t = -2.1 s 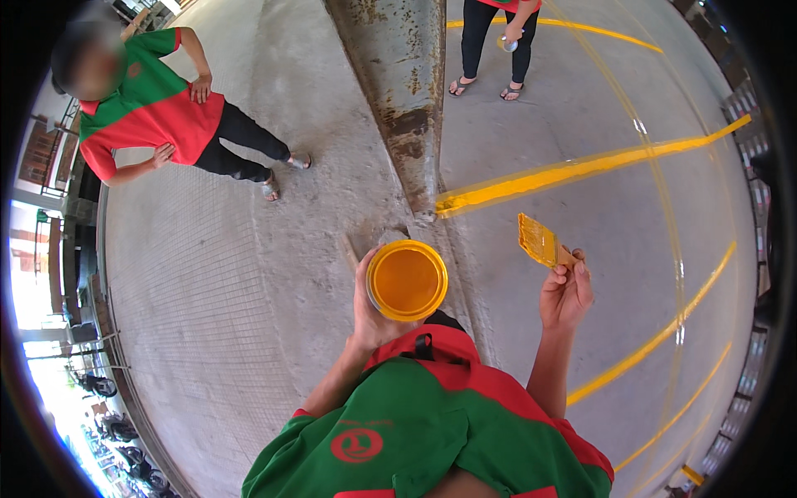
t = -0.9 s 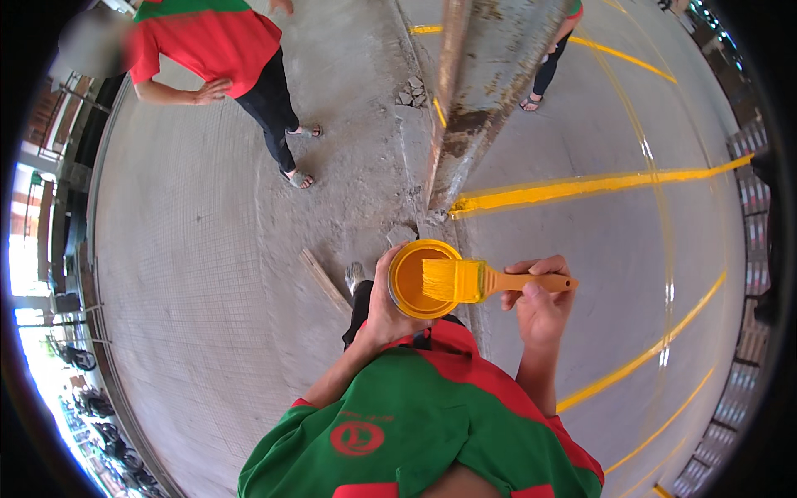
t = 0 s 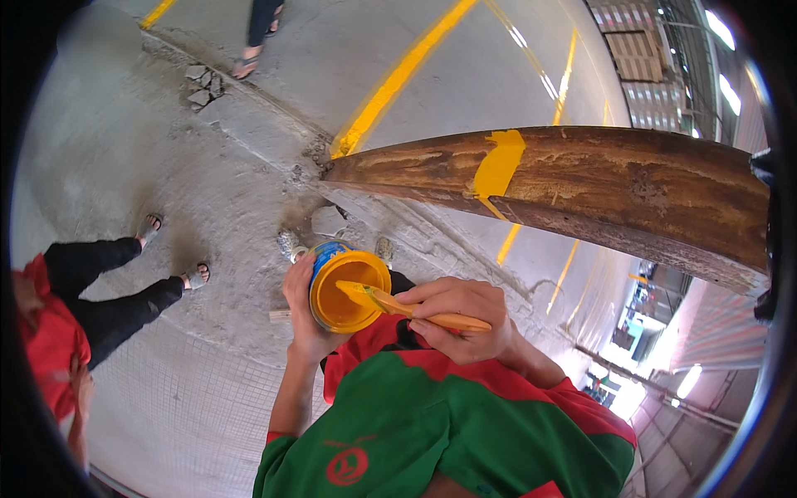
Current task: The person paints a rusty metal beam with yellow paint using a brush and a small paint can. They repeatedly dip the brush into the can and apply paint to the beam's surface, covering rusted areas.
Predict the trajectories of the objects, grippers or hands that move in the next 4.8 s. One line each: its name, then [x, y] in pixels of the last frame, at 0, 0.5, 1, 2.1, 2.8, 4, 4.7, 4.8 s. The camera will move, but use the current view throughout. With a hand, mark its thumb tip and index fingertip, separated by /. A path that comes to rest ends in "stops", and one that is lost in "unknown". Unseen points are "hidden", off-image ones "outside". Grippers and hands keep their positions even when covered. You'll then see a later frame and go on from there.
small can of yellow paint: [347, 289] [342, 281] [404, 315] [508, 335] [503, 313] [528, 230] [495, 343] [491, 354]
paintbrush with orange handle: [405, 309] [408, 302] [479, 333] [565, 337] [572, 312] [585, 228] [559, 344] [556, 354]
left hand: [366, 314]/[310, 267] [358, 311]/[304, 255] [418, 331]/[373, 301] [514, 338]/[498, 338] [508, 327]/[494, 302] [534, 251]/[518, 213] [499, 347]/[485, 340] [499, 356]/[481, 354]
right hand: [415, 324]/[416, 312] [417, 317]/[422, 305] [488, 338]/[496, 330] [563, 340]/[571, 334] [567, 319]/[580, 308] [591, 239]/[596, 226] [558, 344]/[568, 336] [554, 353]/[564, 348]

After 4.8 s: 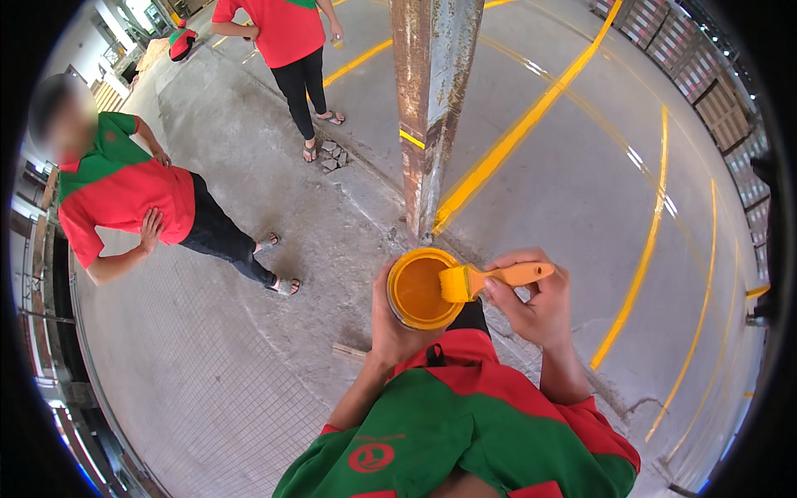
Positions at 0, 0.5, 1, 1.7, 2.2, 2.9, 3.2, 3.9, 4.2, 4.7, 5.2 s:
small can of yellow paint: [425, 288] [416, 288] [419, 286] [412, 279] [408, 252] [387, 251] [390, 246] [383, 253] [381, 255] [346, 226] [334, 226]
paintbrush with orange handle: [491, 279] [500, 279] [490, 264] [488, 276] [506, 210] [467, 154] [470, 152] [466, 157] [487, 166] [401, 204] [381, 201]
left hand: [451, 317]/[398, 260] [444, 317]/[388, 265] [442, 311]/[387, 258] [437, 307]/[385, 252] [435, 286]/[378, 230] [411, 286]/[359, 224] [413, 283]/[364, 220] [404, 289]/[354, 227] [403, 291]/[354, 230] [374, 253]/[326, 211] [362, 246]/[310, 212]
right hand: [490, 280]/[500, 266] [506, 277]/[519, 260] [503, 240]/[517, 255] [499, 271]/[515, 269] [517, 228]/[521, 211] [468, 168]/[474, 162] [471, 168]/[476, 162] [468, 172]/[473, 167] [490, 184]/[493, 178] [429, 209]/[429, 203] [401, 195]/[401, 194]

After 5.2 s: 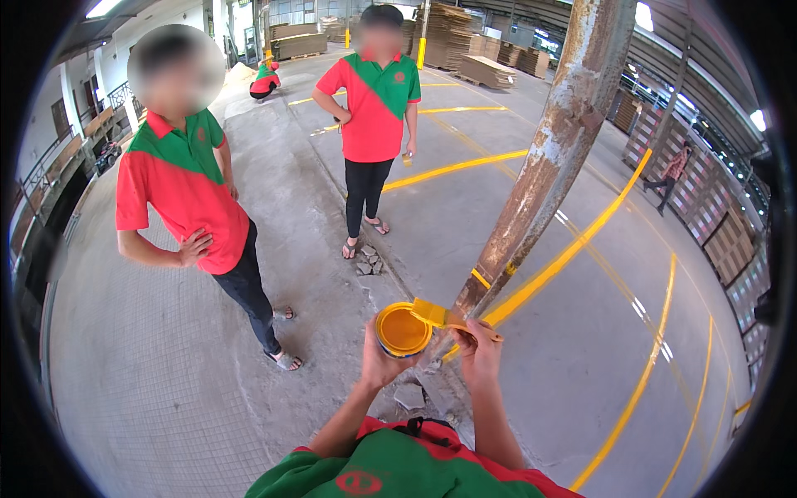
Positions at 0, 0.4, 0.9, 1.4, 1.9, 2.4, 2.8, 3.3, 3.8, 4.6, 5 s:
small can of yellow paint: [403, 330] [404, 337] [405, 346] [375, 316] [351, 331] [360, 349] [379, 352] [428, 364] [442, 346] [469, 355] [480, 358]
paintbrush with orange handle: [453, 321] [456, 331] [456, 335] [412, 295] [373, 308] [392, 318] [431, 316] [477, 362] [469, 335] [489, 344] [508, 355]
right hand: [472, 321]/[471, 320] [476, 332]/[473, 330] [477, 336]/[474, 335] [445, 298]/[438, 295] [406, 303]/[401, 301] [421, 305]/[414, 305] [459, 310]/[449, 307] [488, 371]/[496, 357] [480, 333]/[483, 328] [512, 336]/[517, 337] [524, 348]/[528, 348]

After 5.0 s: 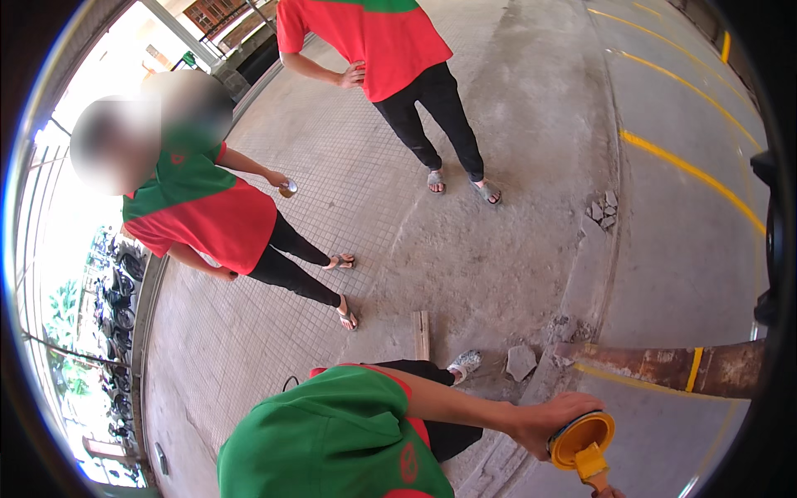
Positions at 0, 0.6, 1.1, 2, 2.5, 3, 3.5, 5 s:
small can of yellow paint: [582, 439] [592, 447] [570, 481] [579, 460] [557, 433] [551, 425] [553, 423] [544, 419]
paintbrush with orange handle: [595, 473] [605, 472] outside outside [665, 446] [682, 424] [680, 423] [672, 439]
left hand: [551, 459]/[601, 406] [567, 469]/[607, 417] outside/[591, 452] [554, 483]/[601, 429] [532, 458]/[575, 401] [528, 448]/[568, 393] [529, 451]/[568, 391] [523, 446]/[558, 387]
right hand: [608, 491]/[610, 490] [618, 488]/[622, 486] outside outside [644, 468]/[648, 476] [662, 444]/[668, 447] [660, 440]/[664, 445] [657, 445]/[660, 452]

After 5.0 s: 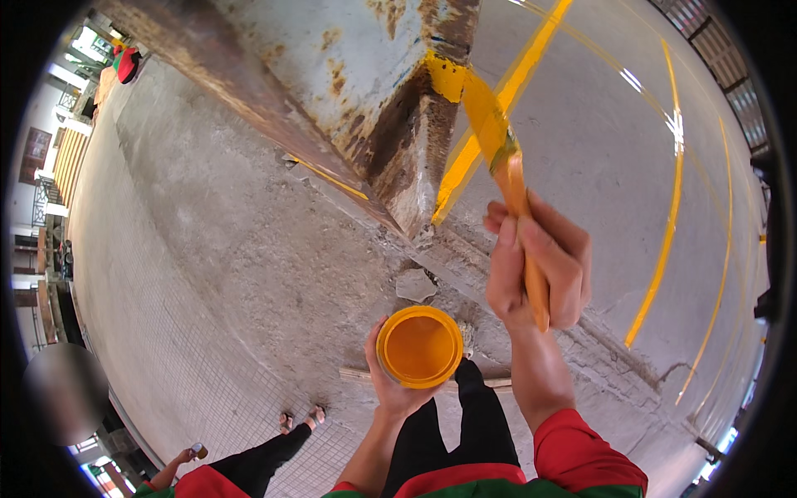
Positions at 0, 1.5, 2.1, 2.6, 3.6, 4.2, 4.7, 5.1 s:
small can of yellow paint: [420, 346] [359, 362] [364, 374] [458, 328] [425, 331] [406, 357] stops
paintbrush with orange handle: [509, 181] [487, 168] [432, 202] [593, 194] [510, 202] [487, 171] [481, 168] [489, 153]
left hand: [454, 374]/[378, 324] [396, 383]/[335, 365] [430, 391]/[371, 343] [493, 347]/[410, 295] [464, 365]/[373, 309] [447, 390]/[364, 334] stops
right hand: [504, 222]/[523, 219] [472, 234]/[502, 217] [445, 282]/[467, 257] [617, 236]/[626, 233] [532, 260]/[548, 243] [490, 241]/[510, 236] [494, 234]/[518, 231] [490, 199]/[515, 198]

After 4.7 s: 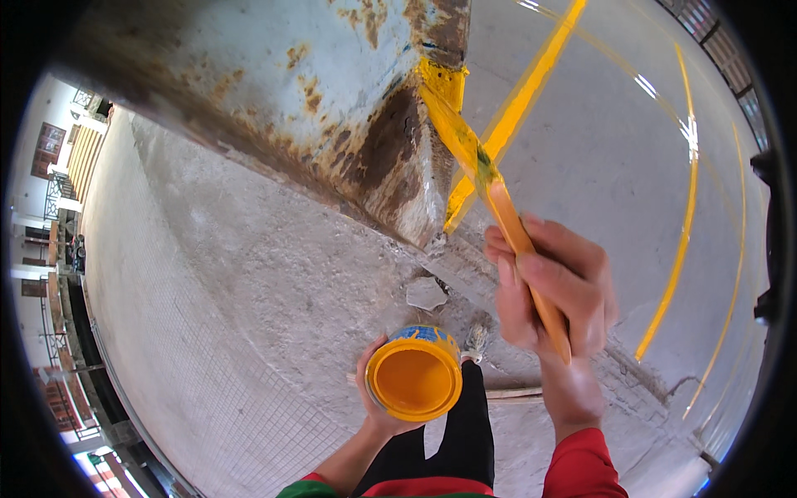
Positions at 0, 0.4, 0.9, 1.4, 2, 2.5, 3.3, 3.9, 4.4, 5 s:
paintbrush with orange handle: [492, 187] [501, 170] [507, 163] [527, 193] [494, 191] [484, 183] [504, 186] [530, 199] [513, 193] [480, 199]
right hand: [503, 258]/[529, 258] [501, 219]/[527, 219] [509, 222]/[537, 213] [518, 251]/[551, 242] [486, 248]/[519, 243] [482, 244]/[514, 239] [491, 248]/[525, 242] [513, 253]/[553, 233] [490, 266]/[521, 258] [473, 258]/[499, 257]

